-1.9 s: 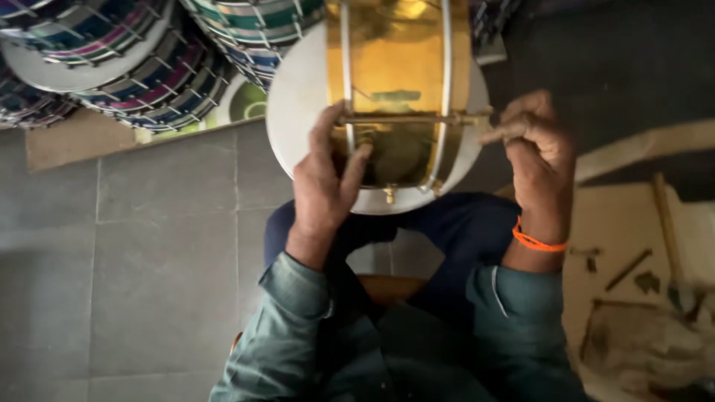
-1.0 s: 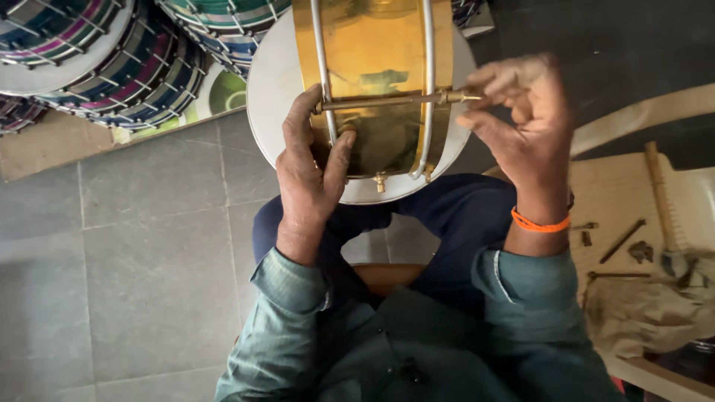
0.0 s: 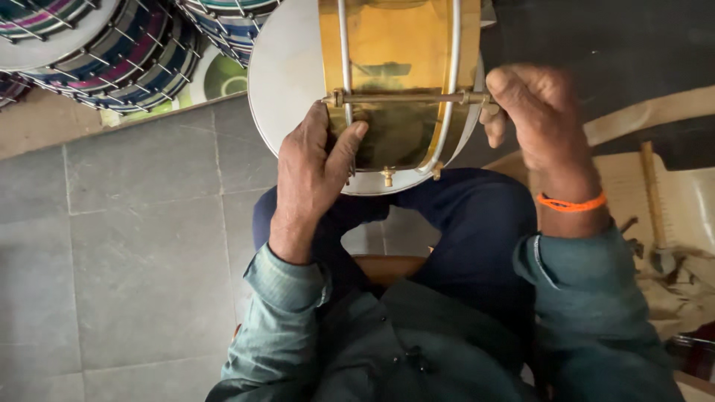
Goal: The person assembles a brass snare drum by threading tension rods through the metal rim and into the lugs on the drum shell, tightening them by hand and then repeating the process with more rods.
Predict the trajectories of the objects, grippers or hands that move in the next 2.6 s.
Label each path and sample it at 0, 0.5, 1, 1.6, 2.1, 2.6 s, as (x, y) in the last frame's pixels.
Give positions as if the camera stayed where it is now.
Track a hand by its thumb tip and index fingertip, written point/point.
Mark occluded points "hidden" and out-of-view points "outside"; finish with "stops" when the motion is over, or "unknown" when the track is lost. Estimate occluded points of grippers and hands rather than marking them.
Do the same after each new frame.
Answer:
left hand: (362, 125)/(339, 124) (346, 125)/(335, 133) (325, 121)/(326, 112) (324, 109)/(331, 123) (348, 136)/(343, 147) (353, 142)/(347, 149)
right hand: (494, 76)/(488, 101) (487, 104)/(489, 111) (459, 138)/(439, 120) (459, 111)/(447, 123) (447, 133)/(456, 113) (448, 136)/(453, 114)

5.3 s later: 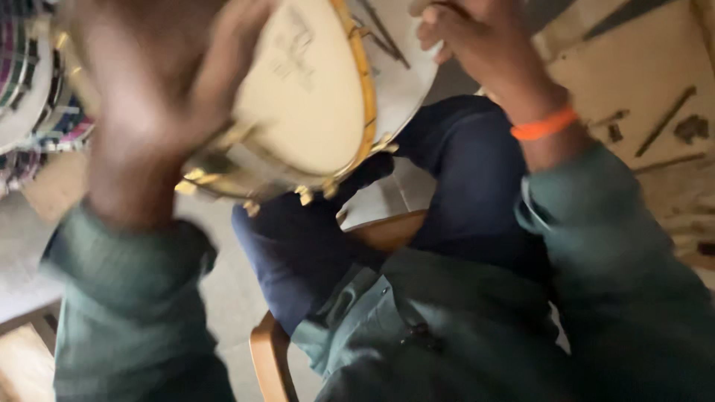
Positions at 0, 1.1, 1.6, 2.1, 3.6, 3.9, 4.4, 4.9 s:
brass snare drum: (240, 84) (221, 83) (232, 76) (244, 45) (270, 13) (259, 38) outside (242, 7)
brass tension rod with wing key: (218, 151) hidden hidden hidden hidden (302, 114) (270, 4) (255, 15)
left hand: (287, 23)/(242, 62) (290, 152)/(248, 158) (313, 163)/(259, 166) (284, 153)/(231, 177) (372, 135)/(309, 140) outside outside/(179, 6) (146, 46)/(173, 53)

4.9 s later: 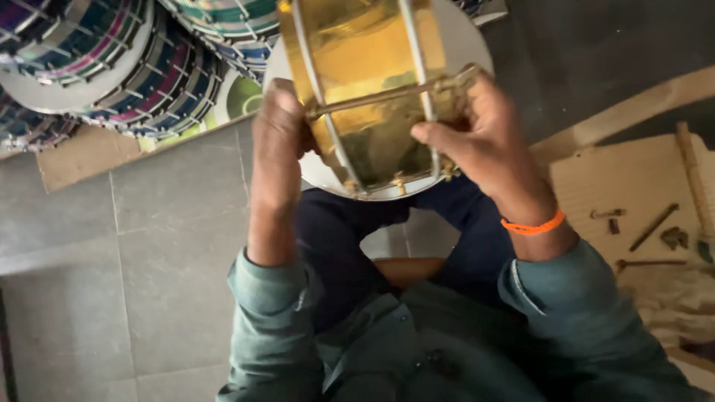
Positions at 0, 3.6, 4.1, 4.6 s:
brass tension rod with wing key: (378, 96) (451, 111) (452, 117) (424, 138)
right hand: (420, 130)/(430, 93) (500, 117)/(503, 116) (494, 130)/(496, 107) (510, 154)/(505, 143)

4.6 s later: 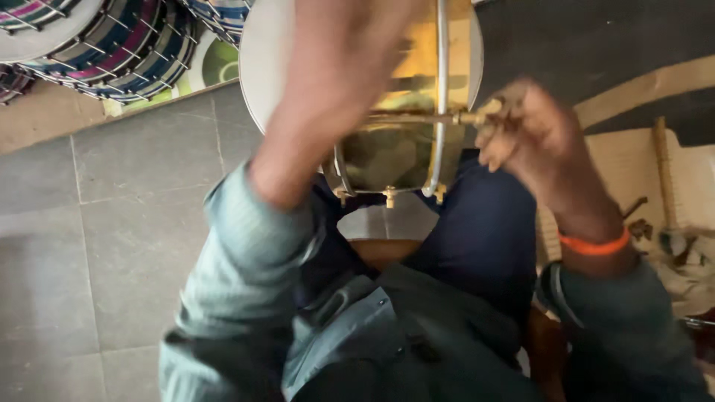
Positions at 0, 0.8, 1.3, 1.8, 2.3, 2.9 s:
brass snare drum: hidden (398, 93) (346, 89) (369, 75) (361, 71) (378, 99)
brass tension rod with wing key: (408, 118) (398, 123) (339, 56) (368, 45) (358, 16) (382, 135)
right hand: (493, 139)/(489, 128) (432, 163)/(442, 131) (417, 127)/(428, 139) (444, 105)/(439, 123) (435, 87)/(435, 84) (424, 156)/(438, 123)

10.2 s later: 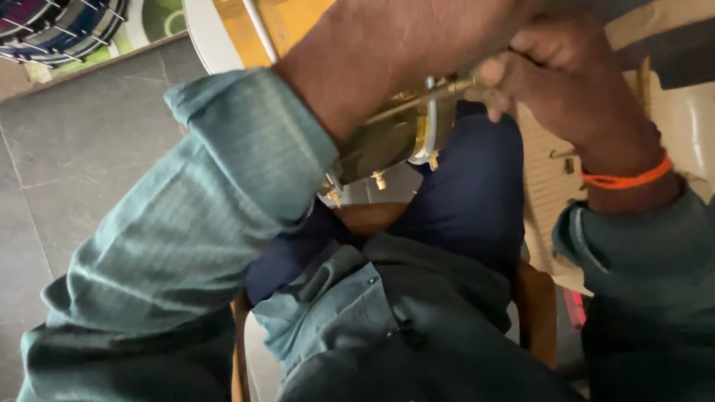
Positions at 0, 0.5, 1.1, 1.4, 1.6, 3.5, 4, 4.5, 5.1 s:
brass snare drum: hidden (234, 22) outside outside outside (292, 55) (327, 47) (342, 74) (349, 50)
brass tension rod with wing key: (404, 106) outside (304, 121) (306, 119) (309, 123) (330, 176) (346, 173) (364, 168) (367, 137)
right hand: (480, 69)/(482, 70) (332, 46)/(362, 37) outside outside outside unknown

